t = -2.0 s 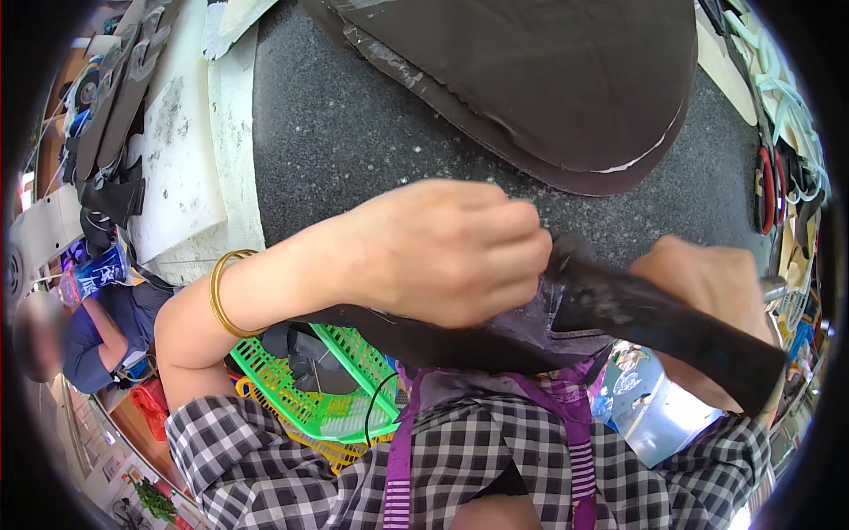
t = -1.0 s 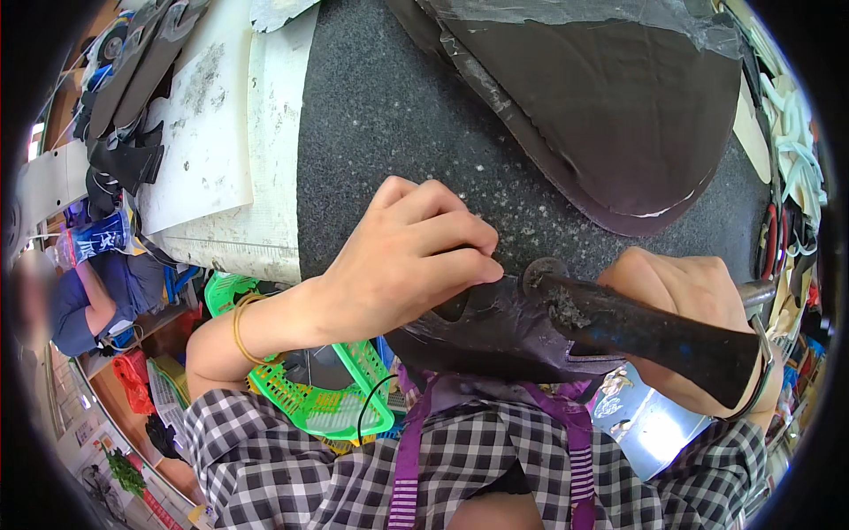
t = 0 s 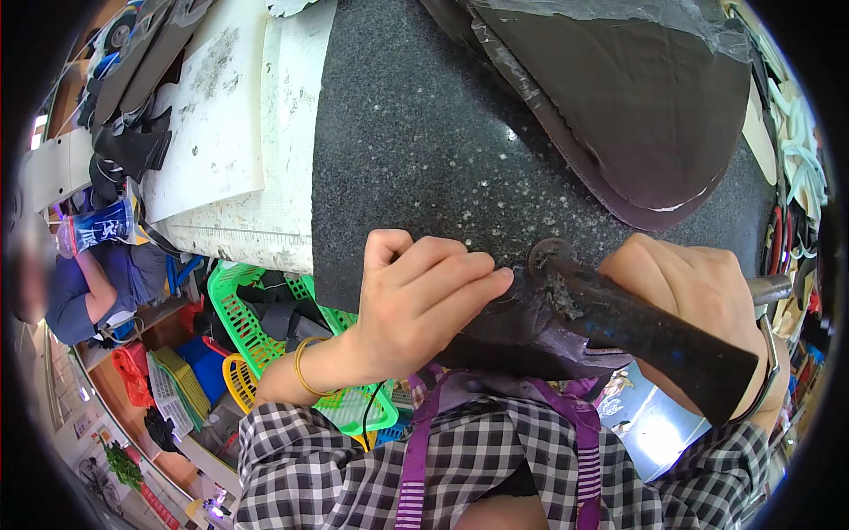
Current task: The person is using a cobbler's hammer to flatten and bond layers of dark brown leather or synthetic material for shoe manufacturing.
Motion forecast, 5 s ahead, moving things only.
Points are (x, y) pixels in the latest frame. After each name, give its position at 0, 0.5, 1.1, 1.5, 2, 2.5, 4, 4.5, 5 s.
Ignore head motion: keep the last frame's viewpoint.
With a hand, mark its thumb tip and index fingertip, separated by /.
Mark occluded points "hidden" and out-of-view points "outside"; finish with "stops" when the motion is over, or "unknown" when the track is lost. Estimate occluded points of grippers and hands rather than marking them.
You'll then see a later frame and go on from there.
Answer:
cobbler's hammer: (637, 325) (608, 325) (614, 303) (815, 289) (716, 120) (642, 155) (646, 350) (650, 347) (640, 370)
dark brown leather shoe upper: (511, 338) (514, 346) (535, 333) (579, 216) (658, 63) stops
dark brown leather shoe upper: (162, 53) (162, 53) (162, 53) (162, 53) (178, 41) (227, 71) (514, 337) (525, 343) (517, 348)
left hand: (480, 290)/(491, 279) (484, 307)/(484, 292) (486, 330)/(509, 302) (587, 118)/(566, 60) (161, 58)/(152, 48) (217, 36)/(200, 30) (514, 287)/(527, 275) (506, 292)/(521, 279) (499, 306)/(526, 285)
right hand: (595, 320)/(622, 287) (577, 316)/(599, 287) (592, 306)/(603, 288) (785, 282)/(799, 262) (692, 150)/(695, 134) (612, 174)/(613, 161) (614, 359)/(621, 333) (619, 332)/(631, 316) (614, 334)/(625, 322)

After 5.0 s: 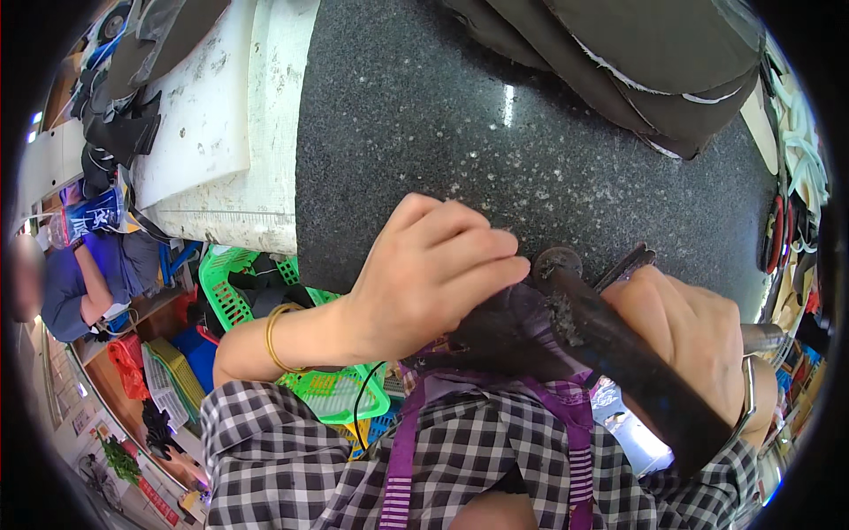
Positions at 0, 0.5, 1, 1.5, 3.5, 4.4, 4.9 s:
cobbler's hammer: (634, 355) (634, 313) (673, 316) (675, 307) (622, 279) (629, 274) (620, 301)
dark brown leather shoe upper: (504, 334) (507, 330) (499, 323) (510, 321) (493, 319) (510, 317) (503, 327)
left hand: (482, 288)/(509, 265) (472, 288)/(485, 266) (517, 247)/(545, 226) (495, 261)/(509, 244) (451, 273)/(471, 254) (449, 289)/(456, 278) (449, 278)/(466, 244)
right hand: (605, 316)/(617, 303) (596, 302)/(612, 281) (649, 313)/(658, 295) (635, 304)/(655, 279) (595, 288)/(607, 260) (586, 271)/(598, 246) (572, 292)/(594, 269)

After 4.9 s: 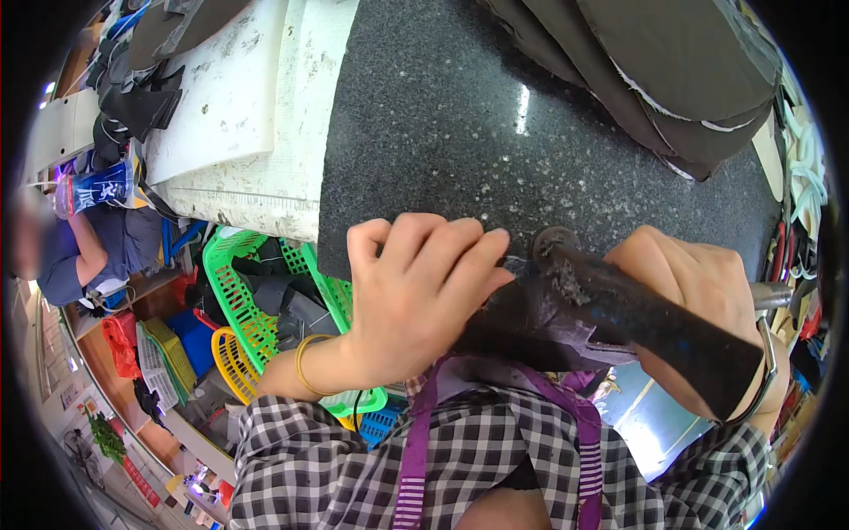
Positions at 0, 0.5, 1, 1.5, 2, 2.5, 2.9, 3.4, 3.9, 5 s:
cobbler's hammer: (647, 318) (673, 314) (614, 300) (627, 334) (627, 310) (753, 72) (736, 69) (774, 193) (644, 355) (680, 322)
dark brown leather shoe upper: (524, 331) (551, 330) (532, 339) (547, 343) (551, 336) (653, 42) (630, 52) stops
dark brown leather shoe upper: (188, 24) (188, 24) (188, 24) (188, 24) (188, 24) (188, 24) (146, 15) (565, 358) (531, 330) (537, 328)
left hand: (480, 278)/(504, 247) (497, 299)/(503, 283) (476, 324)/(501, 297) (497, 327)/(513, 317) (506, 329)/(526, 301) unknown
right hand: (604, 305)/(628, 286) (610, 300)/(626, 271) (580, 302)/(607, 271) (617, 321)/(620, 292) (607, 315)/(619, 290) (748, 108)/(752, 95) (715, 67)/(718, 59) (737, 207)/(740, 176) (616, 359)/(635, 334) (647, 319)/(664, 301)

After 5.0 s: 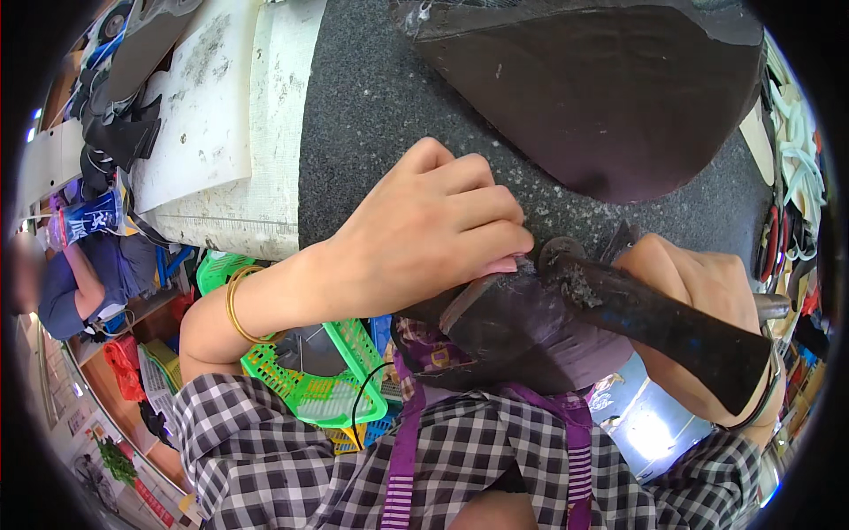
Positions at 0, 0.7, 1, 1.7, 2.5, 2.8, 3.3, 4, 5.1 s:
cobbler's hammer: (653, 318) (651, 284) (636, 319) (640, 365) (676, 333) (649, 343) (609, 292) (624, 314) (586, 288)
dark brown leather shoe upper: (517, 331) (521, 335) (535, 338) (532, 349) (539, 334) (516, 344) (491, 326) (515, 335) (531, 337)
left hand: (496, 269)/(516, 252) (474, 286)/(495, 267) (472, 303)/(485, 283) (498, 264)/(505, 247) (498, 282)/(528, 265) (473, 286)/(499, 267) (444, 288)/(463, 266) (462, 298)/(468, 275) (465, 354)/(486, 326)
right hand: (618, 317)/(634, 298) (611, 293)/(618, 275) (594, 317)/(609, 296) (615, 343)/(622, 332) (628, 320)/(654, 299) (604, 322)/(630, 301) (577, 311)/(603, 285) (576, 300)/(604, 281) (562, 317)/(570, 276)

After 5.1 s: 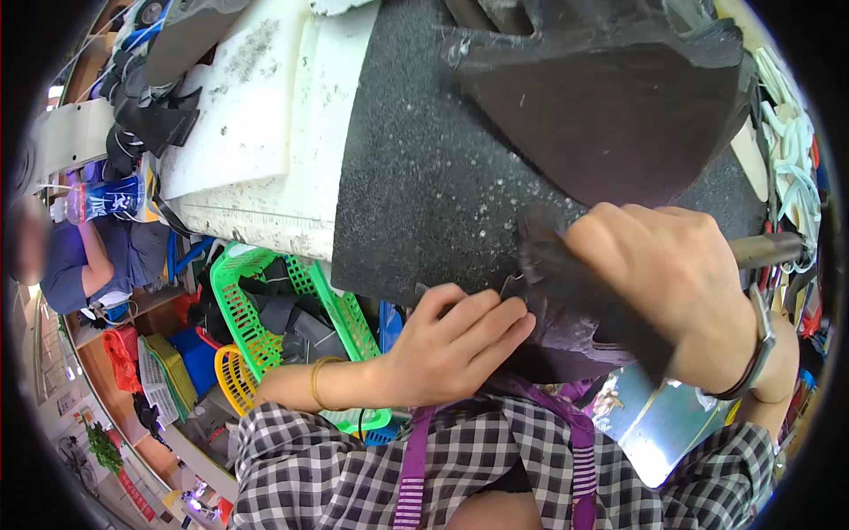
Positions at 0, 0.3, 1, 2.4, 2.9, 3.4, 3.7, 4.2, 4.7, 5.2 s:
cobbler's hammer: (610, 291) (654, 284) (663, 172) (711, 326) (636, 356) (664, 340) (663, 345) (647, 354) (655, 349) (669, 351)
dark brown leather shoe upper: (550, 344) (535, 333) (523, 129) (489, 88) stops
dark brown leather shoe upper: (188, 37) (188, 37) (197, 29) (535, 357) (527, 349) (536, 351) (537, 351) (523, 351) (538, 359) (517, 344)
left hand: (491, 354)/(514, 328) (523, 307)/(536, 271) outside (538, 299)/(548, 275) (553, 275)/(557, 253) (528, 288)/(546, 277) (525, 285)/(544, 273) (513, 292)/(540, 273) (513, 302)/(532, 282) (549, 270)/(572, 257)
right hand: (588, 317)/(598, 280) (631, 288)/(641, 262) (650, 187)/(646, 160) (663, 327)/(678, 293) (621, 364)/(622, 337) (633, 337)/(637, 309) (636, 328)/(643, 308) (624, 331)/(635, 313) (630, 323)/(637, 308) (642, 355)/(650, 331)

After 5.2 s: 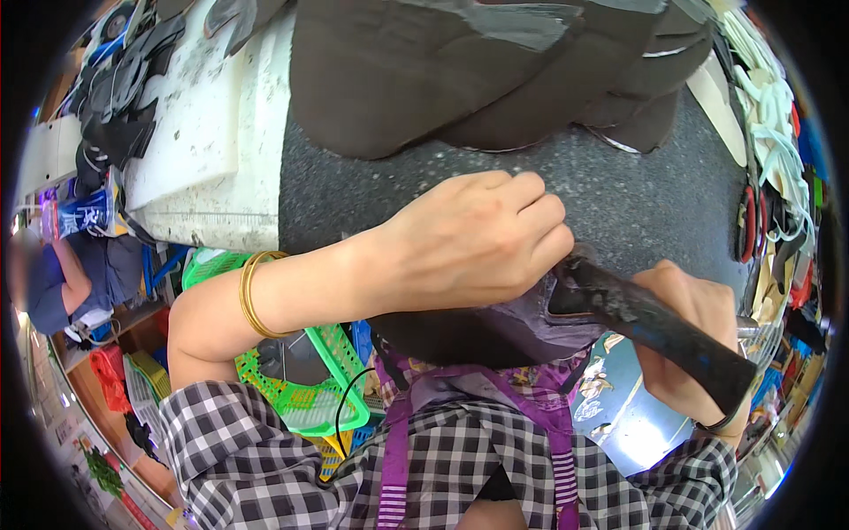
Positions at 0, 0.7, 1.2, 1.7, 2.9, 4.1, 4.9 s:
cobbler's hammer: (653, 325) (667, 322) (659, 304) (642, 293) (622, 300) (599, 282) (549, 69)
dark brown leather shoe upper: (484, 329) (524, 326) (502, 311) (509, 318) (521, 324) (526, 328) (405, 69)
dark brown leather shoe upper: (245, 19) (245, 19) (245, 19) (245, 19) (245, 19) (245, 19) outside
left hand: (510, 245)/(533, 229) (490, 273)/(514, 257) (467, 260)/(488, 247) (481, 258)/(492, 245) (465, 277)/(494, 245) (466, 337)/(490, 304) outside
right hand: (623, 331)/(630, 304) (631, 305)/(644, 277) (610, 301)/(626, 271) (622, 295)/(632, 274) (581, 290)/(601, 266) (585, 282)/(569, 240) (542, 69)/(536, 58)

